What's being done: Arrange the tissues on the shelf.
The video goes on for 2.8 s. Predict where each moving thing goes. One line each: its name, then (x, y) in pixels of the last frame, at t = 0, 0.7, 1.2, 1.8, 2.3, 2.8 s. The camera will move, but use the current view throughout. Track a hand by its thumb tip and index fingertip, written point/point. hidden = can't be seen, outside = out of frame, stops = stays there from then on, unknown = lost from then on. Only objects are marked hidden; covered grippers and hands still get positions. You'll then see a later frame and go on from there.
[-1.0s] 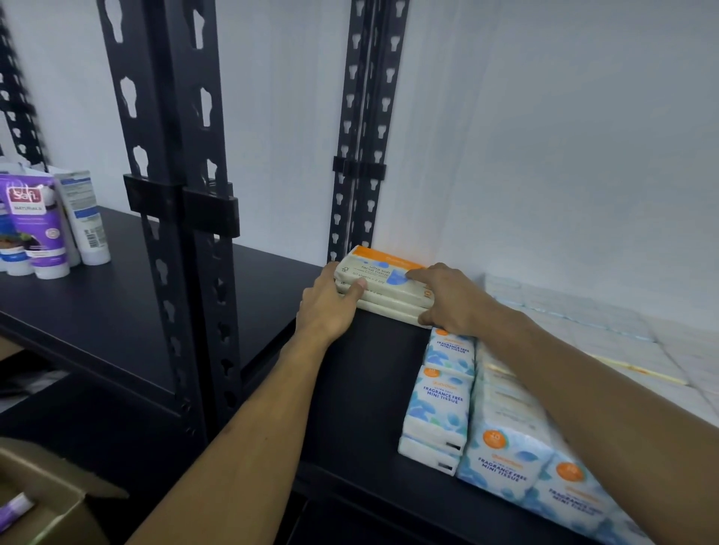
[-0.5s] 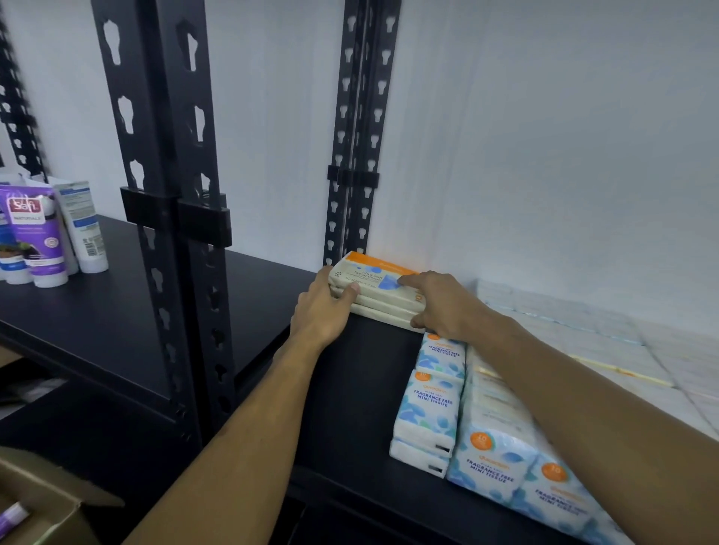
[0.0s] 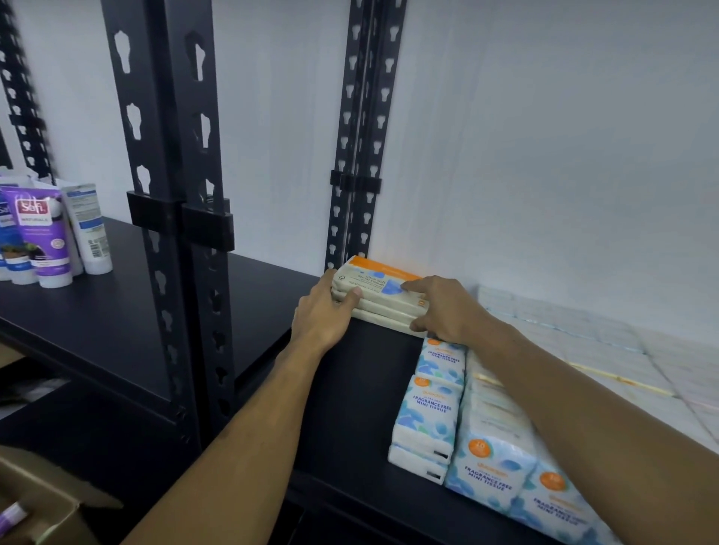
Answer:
left hand: (358, 286)/(341, 268) (354, 283)/(313, 253) (596, 356)/(551, 316) (665, 437)/(610, 374) outside outside
right hand: (413, 326)/(403, 281) (408, 310)/(408, 262) (708, 393)/(697, 364) outside outside outside

